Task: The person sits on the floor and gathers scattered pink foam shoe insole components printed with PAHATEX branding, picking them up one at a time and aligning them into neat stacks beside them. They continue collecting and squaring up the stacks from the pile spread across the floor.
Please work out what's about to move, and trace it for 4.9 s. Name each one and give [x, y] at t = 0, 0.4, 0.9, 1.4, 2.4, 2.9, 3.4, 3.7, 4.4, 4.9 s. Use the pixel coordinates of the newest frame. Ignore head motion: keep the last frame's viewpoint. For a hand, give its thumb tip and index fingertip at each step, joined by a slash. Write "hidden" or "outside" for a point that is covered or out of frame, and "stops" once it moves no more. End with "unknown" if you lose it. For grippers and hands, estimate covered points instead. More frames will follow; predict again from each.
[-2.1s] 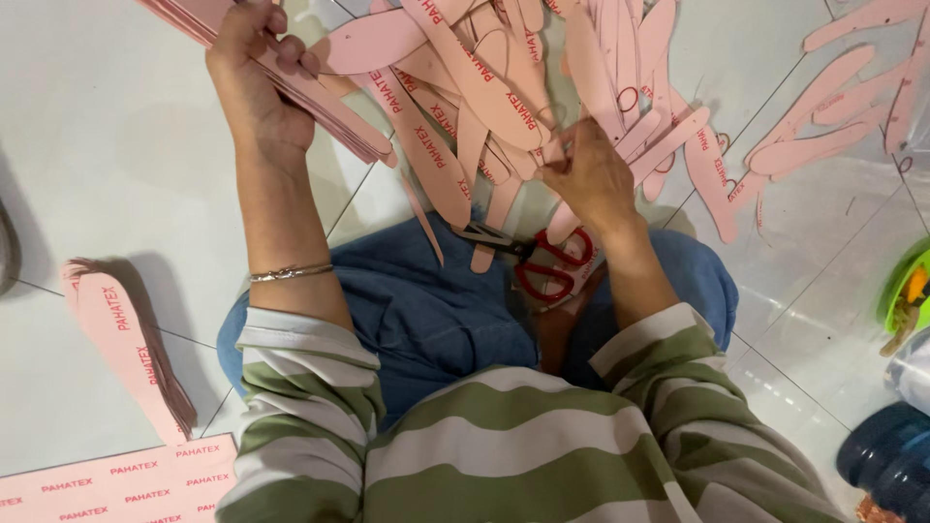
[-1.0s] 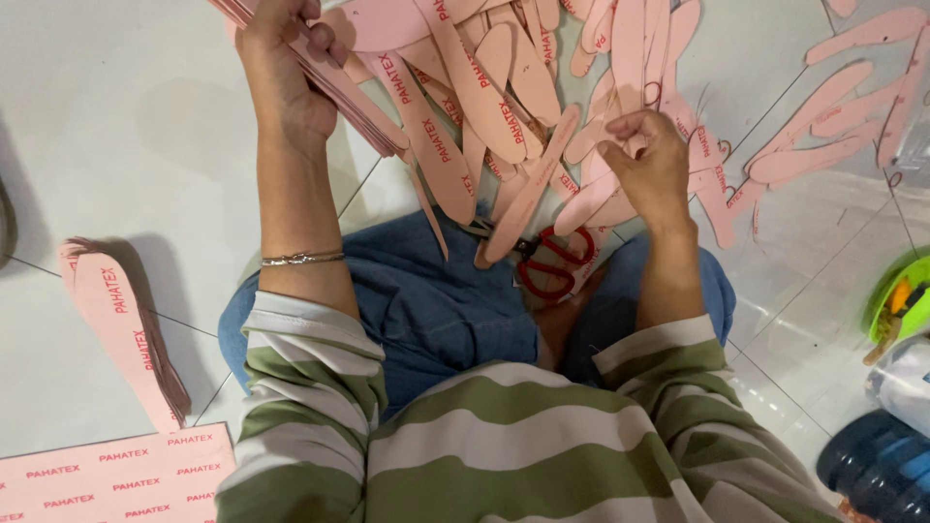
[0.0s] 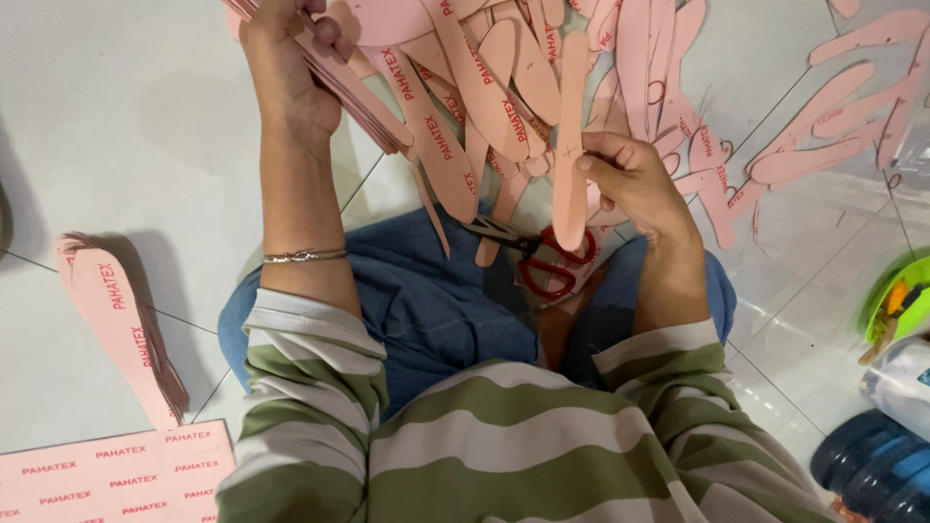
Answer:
stack of pink insoles: [320, 67] [321, 69] [313, 45] [301, 23] [321, 53] [334, 58] [351, 70] [366, 80] [378, 86] [389, 93]
narrow pink insole strip: [571, 141] [587, 115] [589, 102] [589, 102] hidden hidden hidden hidden hidden hidden
loose bunch of pink insoles: hidden hidden hidden outside [704, 30] [729, 130] [577, 59] [577, 99] hidden hidden
pink PAHATEX insole: hidden hidden hidden hidden hidden hidden hidden hidden [554, 95] [577, 102]
left hand: outside/[302, 6] outside/[296, 2] outside outside [340, 18]/[333, 2] [352, 28]/[343, 12] [367, 43]/[357, 23] [371, 46]/[365, 29] [384, 55]/[377, 40] [393, 62]/[386, 51]
right hand: [582, 161]/[571, 144] [607, 134]/[612, 105] [506, 65]/[549, 21] outside outside [734, 50]/[710, 27] [615, 107]/[614, 96] [633, 120]/[632, 114] [559, 147]/[573, 116] [608, 133]/[601, 129]

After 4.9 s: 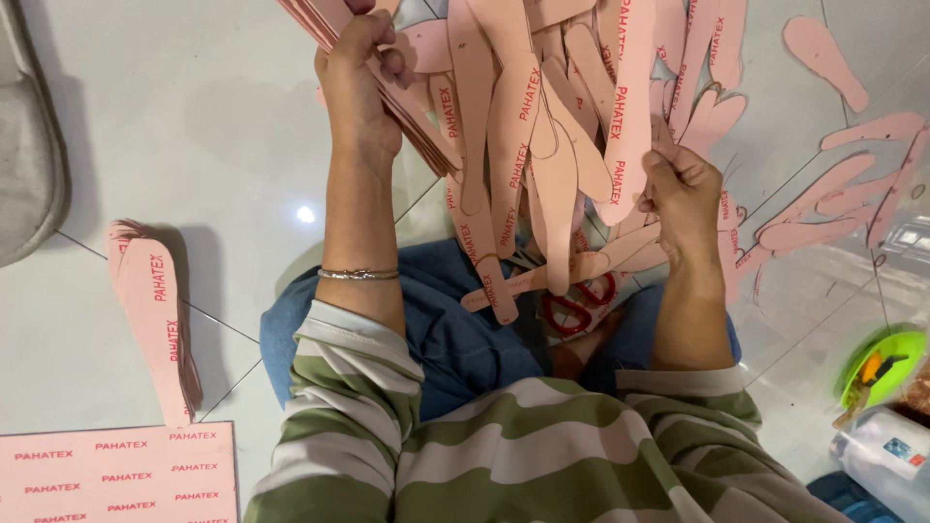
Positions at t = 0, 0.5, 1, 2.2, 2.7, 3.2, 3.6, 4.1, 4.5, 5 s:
stack of pink insoles: [369, 67] [380, 75] [385, 85] [343, 102] [350, 96] [341, 68] [393, 211] [400, 341] [397, 359] [378, 358]
pink PAHATEX insole: [628, 102] [518, 203] [518, 203] [518, 203] [518, 203] [518, 203] [518, 203] [518, 203] [518, 203] hidden
handful of pink PAHATEX insoles: hidden hidden hidden hidden hidden [825, 43] [648, 178] [587, 182] [662, 173] [636, 187]
left hand: [377, 23]/[371, 8] [383, 33]/[385, 25] [388, 42]/[389, 37] [377, 93]/[371, 75] [380, 78]/[372, 59] [358, 27]/[352, 0] [398, 185]/[411, 151] [411, 342]/[425, 289] [414, 351]/[422, 302] [404, 346]/[403, 304]
right hand: [650, 155]/[640, 150] [597, 212]/[593, 193] [609, 179]/[639, 143] unknown

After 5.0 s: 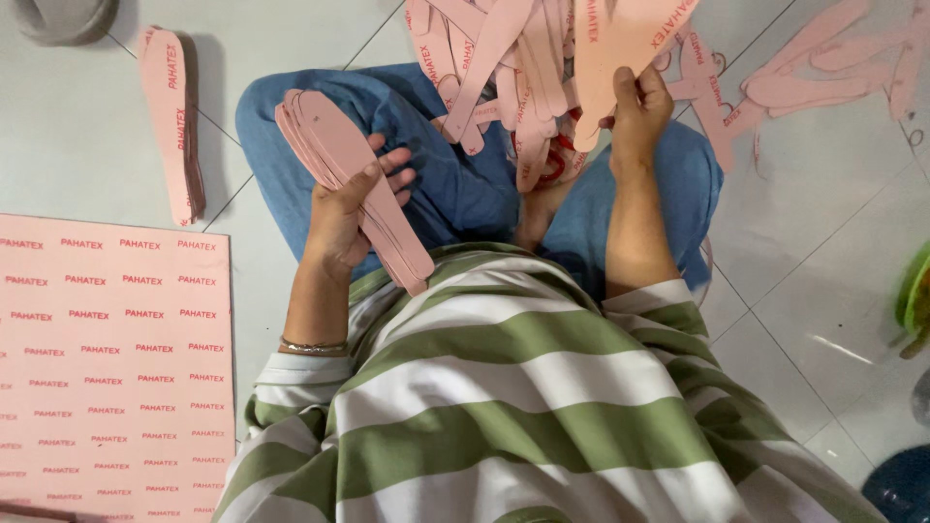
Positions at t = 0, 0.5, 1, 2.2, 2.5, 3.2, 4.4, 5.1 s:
stack of pink insoles: [353, 186] [352, 188] [355, 187] [358, 188] [361, 190] [386, 200] [363, 223] [363, 223]
thick stack of pink PAHATEX insoles: [170, 123] [170, 123] [170, 123] [170, 123] [170, 123] [170, 123] [206, 119] [210, 129]
handful of pink PAHATEX insoles: [618, 51] [598, 68] [598, 73] [572, 99] [657, 54] [608, 42] [579, 94] [577, 91]
left hand: [375, 167]/[379, 139] [378, 168]/[383, 145] [382, 171]/[388, 146] [385, 172]/[390, 145] [387, 175]/[393, 149] [417, 198]/[386, 153] [258, 150]/[190, 136] [246, 139]/[222, 146]
right hand: [623, 70]/[616, 68] [606, 77]/[605, 71] [603, 79]/[599, 73] [612, 98]/[609, 92] [593, 85]/[600, 76] [580, 100]/[589, 67] [582, 117]/[594, 81] [591, 106]/[610, 75]

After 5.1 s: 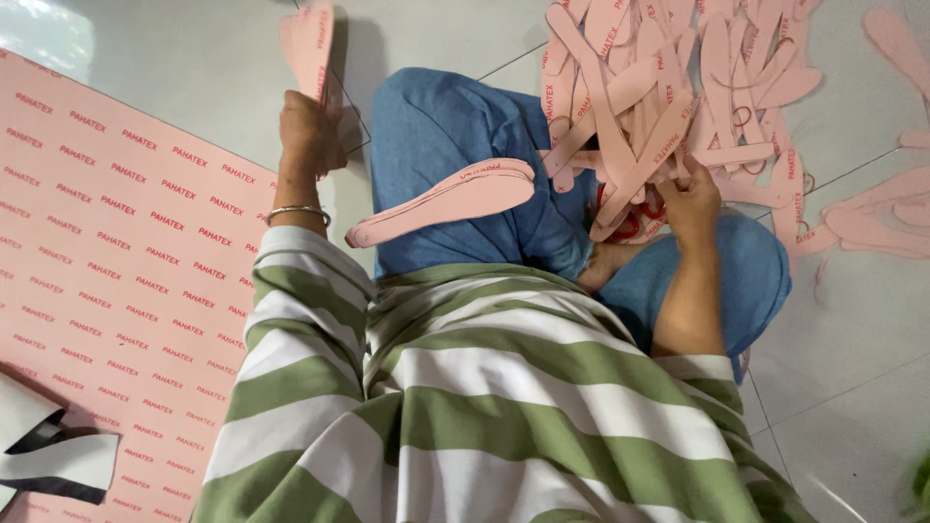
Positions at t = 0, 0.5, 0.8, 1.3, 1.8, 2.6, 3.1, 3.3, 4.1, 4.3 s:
thick stack of pink PAHATEX insoles: [310, 80] [563, 117] [609, 155] [593, 150] [575, 141] [653, 238] [678, 302] [662, 297] [290, 106] [269, 88]
pink foam insole: hidden hidden [639, 158] [653, 215] [651, 184] hidden hidden hidden hidden hidden
left hand: [335, 101]/[309, 100] [539, 180]/[578, 166] [574, 232]/[591, 228] [595, 260]/[609, 222] [593, 249]/[594, 208] [557, 334]/[562, 316] [548, 356]/[571, 330] [564, 348]/[580, 311] [293, 127]/[267, 118] [275, 113]/[257, 110]
right hand: [660, 177]/[684, 155] [613, 198]/[611, 164] [600, 206]/[629, 188] [651, 214]/[620, 202] [665, 225]/[614, 185] [642, 269]/[692, 162] [594, 345]/[593, 296] [562, 326]/[564, 281] [639, 219]/[643, 199] [632, 221]/[636, 203]

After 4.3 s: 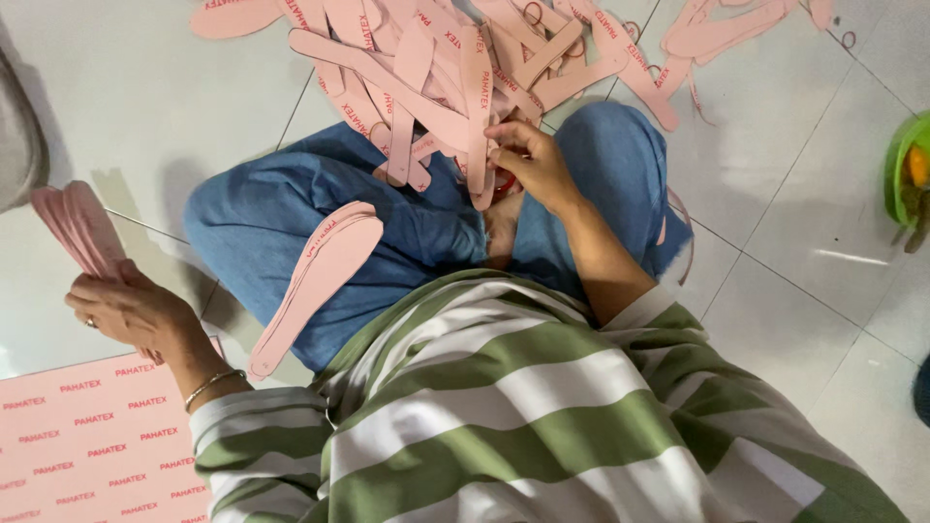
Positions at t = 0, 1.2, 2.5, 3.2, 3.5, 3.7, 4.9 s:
stack of pink insoles: [315, 283] [315, 283] [315, 283] [315, 283] [323, 283] [337, 257] [481, 237]
thick stack of pink PAHATEX insoles: [99, 261] [95, 290] [63, 317] stops
left hand: [132, 273]/[113, 282] [101, 274]/[88, 299] [82, 309]/[18, 330] [135, 279]/[132, 296] [340, 302]/[296, 295] [362, 288]/[344, 277] [542, 197]/[539, 216]
right hand: [495, 155]/[489, 137] [496, 162]/[487, 149] [499, 168]/[490, 156] [496, 175]/[486, 162] [485, 174]/[477, 160] [465, 180]/[458, 168] unknown

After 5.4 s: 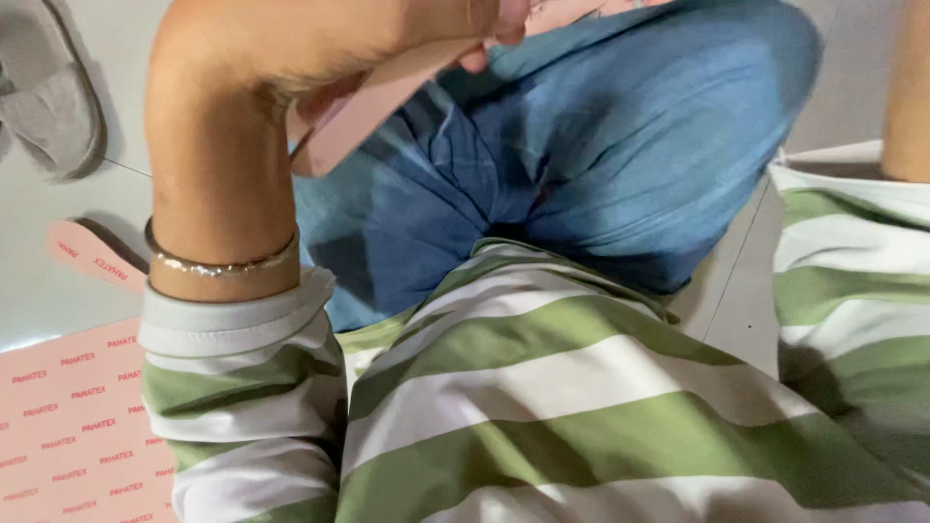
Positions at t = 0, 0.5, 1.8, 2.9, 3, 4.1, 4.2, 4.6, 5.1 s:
stack of pink insoles: [378, 99] outside [381, 15] outside outside [355, 16] [351, 14] [328, 13] [300, 17]
left hand: [529, 20]/[518, 48] outside outside [460, 1]/outside [452, 0]/outside outside outside outside outside

